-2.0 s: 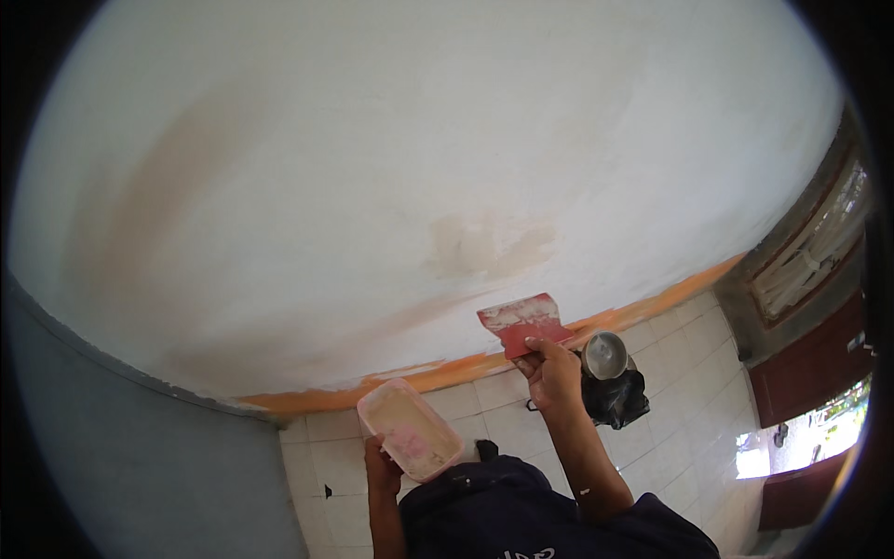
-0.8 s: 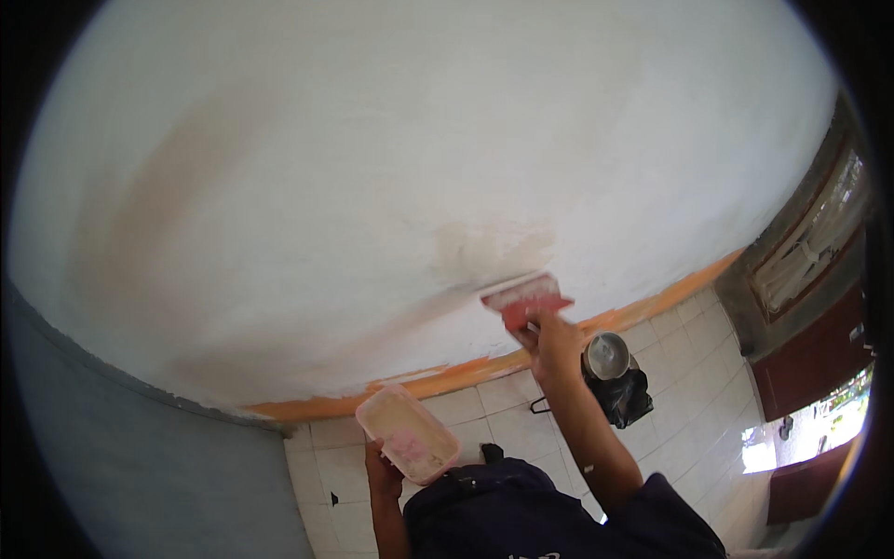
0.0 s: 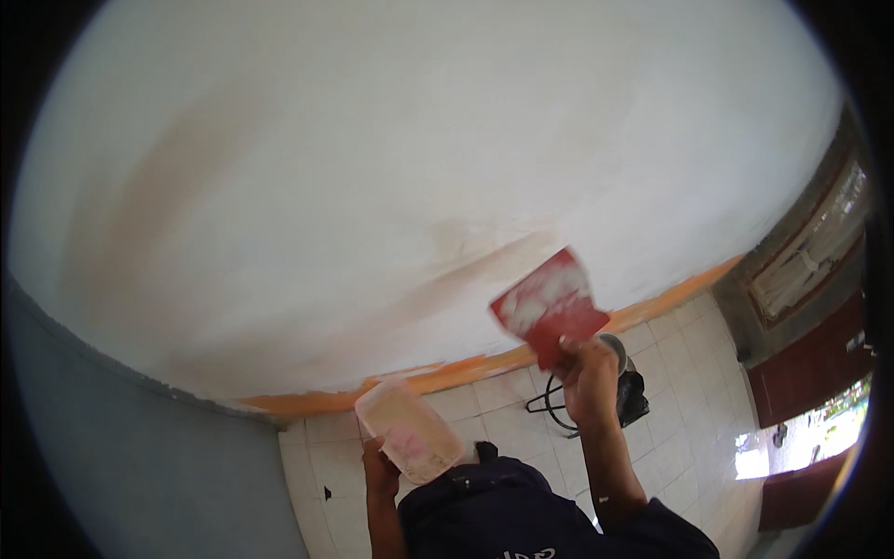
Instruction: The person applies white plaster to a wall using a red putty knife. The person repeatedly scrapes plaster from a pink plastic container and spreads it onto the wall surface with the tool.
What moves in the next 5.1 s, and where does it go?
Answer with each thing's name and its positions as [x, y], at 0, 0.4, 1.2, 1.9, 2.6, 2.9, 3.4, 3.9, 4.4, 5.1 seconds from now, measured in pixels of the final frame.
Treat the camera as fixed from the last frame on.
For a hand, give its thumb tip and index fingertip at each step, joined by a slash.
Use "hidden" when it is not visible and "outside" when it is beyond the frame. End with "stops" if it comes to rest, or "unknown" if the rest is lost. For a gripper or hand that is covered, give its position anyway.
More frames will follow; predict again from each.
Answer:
red putty knife: [549, 306] [456, 385] [418, 418] [408, 430] [413, 429] [405, 438] [414, 433] [407, 438] [393, 448] [396, 437]
pink plastic container: [408, 430] [422, 412] [399, 415] [384, 427] [380, 431] [384, 433] [391, 430] [390, 429] [391, 430] [384, 427]
left hand: [380, 436]/[396, 420] [397, 419]/[402, 392] [375, 423]/[377, 400] [364, 434]/[364, 411] [360, 438]/[356, 413] [363, 444]/[362, 416] [372, 439]/[369, 414] [368, 440]/[371, 413] [368, 441]/[372, 420] [367, 435]/[366, 412]
right hand: [570, 335]/[558, 327] [480, 389]/[484, 384] [430, 429]/[434, 420] [421, 440]/[427, 432] [424, 441]/[433, 437] [418, 450]/[427, 445] [427, 445]/[433, 441] [423, 448]/[429, 443] [407, 458]/[412, 452] [406, 449]/[412, 445]

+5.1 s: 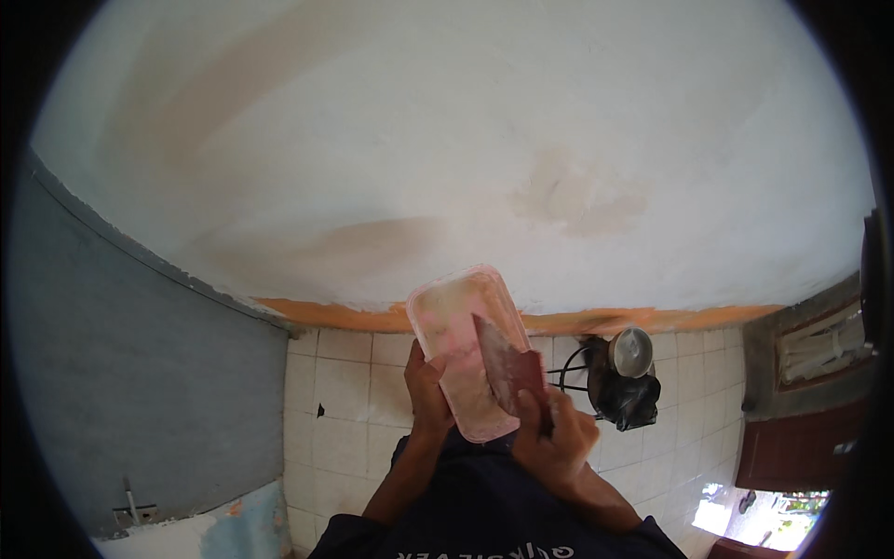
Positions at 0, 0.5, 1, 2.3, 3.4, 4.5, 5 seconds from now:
red putty knife: [510, 369] [486, 337] [462, 347] [501, 327] [485, 341] [506, 316] [572, 295]
pink plastic container: [469, 354] [472, 353] [454, 345] [496, 330] [485, 330] [496, 319] [519, 309]
left hand: [442, 360]/[444, 327] [444, 359]/[444, 330] [428, 355]/[432, 328] [473, 333]/[472, 313] [444, 324]/[463, 316] [460, 310]/[476, 302] [480, 302]/[503, 291]
right hand: [521, 391]/[533, 387] [497, 364]/[509, 360] [477, 360]/[488, 356] [510, 336]/[518, 324] [500, 350]/[507, 337] [529, 319]/[528, 313] [598, 298]/[592, 298]

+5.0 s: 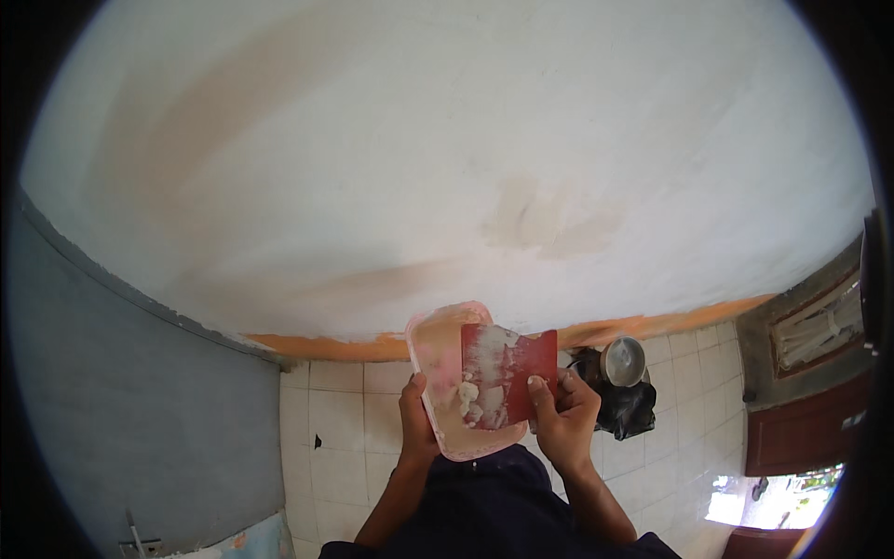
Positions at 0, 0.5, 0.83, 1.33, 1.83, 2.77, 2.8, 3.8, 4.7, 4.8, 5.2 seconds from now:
red putty knife: [507, 375] [596, 372] [641, 348] [664, 354] [710, 308] [739, 224] [740, 222] [726, 247] [720, 270] [733, 267] [747, 279]
pink plastic container: [462, 380] [527, 385] [569, 370] [601, 375] [639, 374] [610, 350] [609, 349] [589, 373] [581, 401] [581, 407] [568, 420]
left hand: [421, 377]/[447, 361] [490, 386]/[506, 370] [540, 371]/[546, 356] [576, 374]/[583, 365] [622, 378]/[620, 369] [592, 356]/[586, 342] [591, 356]/[585, 342] [565, 381]/[567, 367] [553, 415]/[555, 391] [556, 419]/[557, 394] [543, 432]/[544, 406]
right hand: [534, 377]/[530, 374] [623, 373]/[612, 372] [657, 367]/[647, 354] [677, 372]/[669, 358] [714, 317]/[708, 310] [745, 226]/[737, 222] [746, 224]/[738, 220] [732, 245]/[724, 241] [719, 265]/[711, 266] [737, 258]/[729, 260] [756, 299]/[747, 292]

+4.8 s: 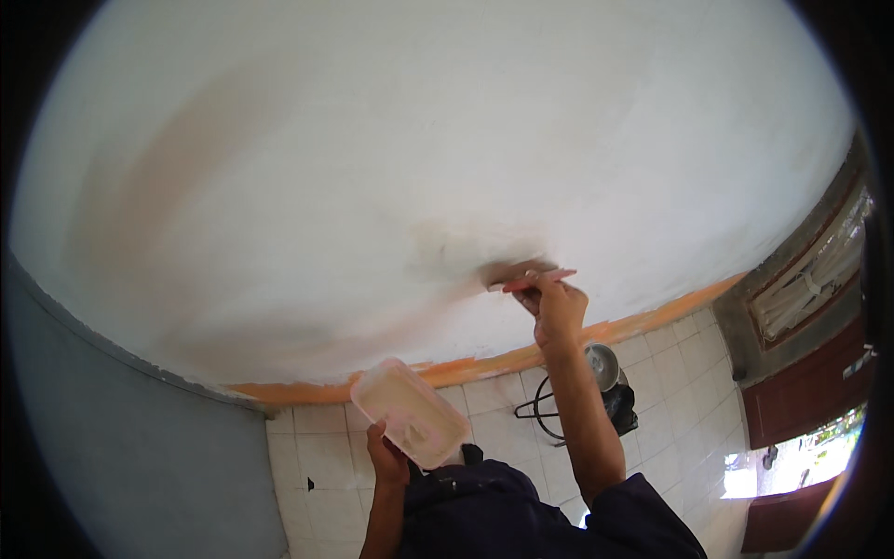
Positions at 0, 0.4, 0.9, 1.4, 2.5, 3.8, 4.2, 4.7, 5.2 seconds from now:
red putty knife: [529, 281] [541, 290] [522, 318] [516, 291] [602, 299] [578, 286] [625, 264] [578, 323] [610, 180]
pink plastic container: [409, 414] [404, 425] [406, 426] [387, 420] [439, 405] [433, 415] [452, 420] [403, 432] [398, 418]
left hand: [378, 421]/[392, 405] [375, 432]/[388, 414] [373, 435]/[388, 418] [356, 427]/[372, 411] [408, 414]/[420, 397] [402, 426]/[414, 408] [420, 432]/[432, 414] [368, 443]/[384, 425] [361, 431]/[381, 413]
right hand: [532, 271]/[525, 275] [553, 308]/[549, 301] [524, 323]/[525, 317] [530, 306]/[525, 302] [609, 315]/[606, 310] [582, 295]/[580, 292] [633, 270]/[628, 265] [587, 326]/[582, 322] [631, 183]/[615, 184]

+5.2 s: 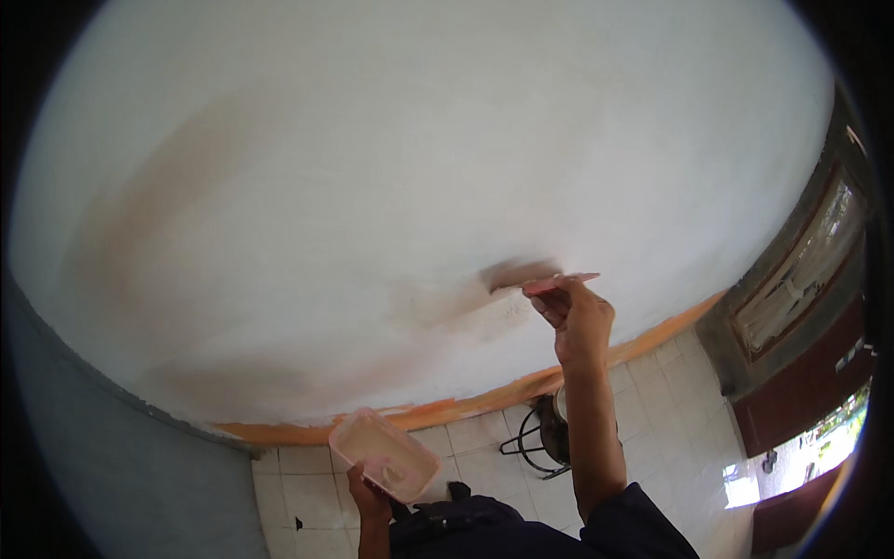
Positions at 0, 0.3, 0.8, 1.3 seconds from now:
red putty knife: [546, 284] [546, 361] [545, 362] [548, 400]
pink plastic container: [384, 456] [391, 463] [384, 491] [370, 496]
left hand: [355, 464]/[371, 451] [362, 471]/[375, 458] [352, 499]/[368, 484] [338, 504]/[357, 489]
right hand: [562, 286]/[551, 286] [554, 379]/[554, 374] [554, 370]/[548, 364] [559, 418]/[554, 413]

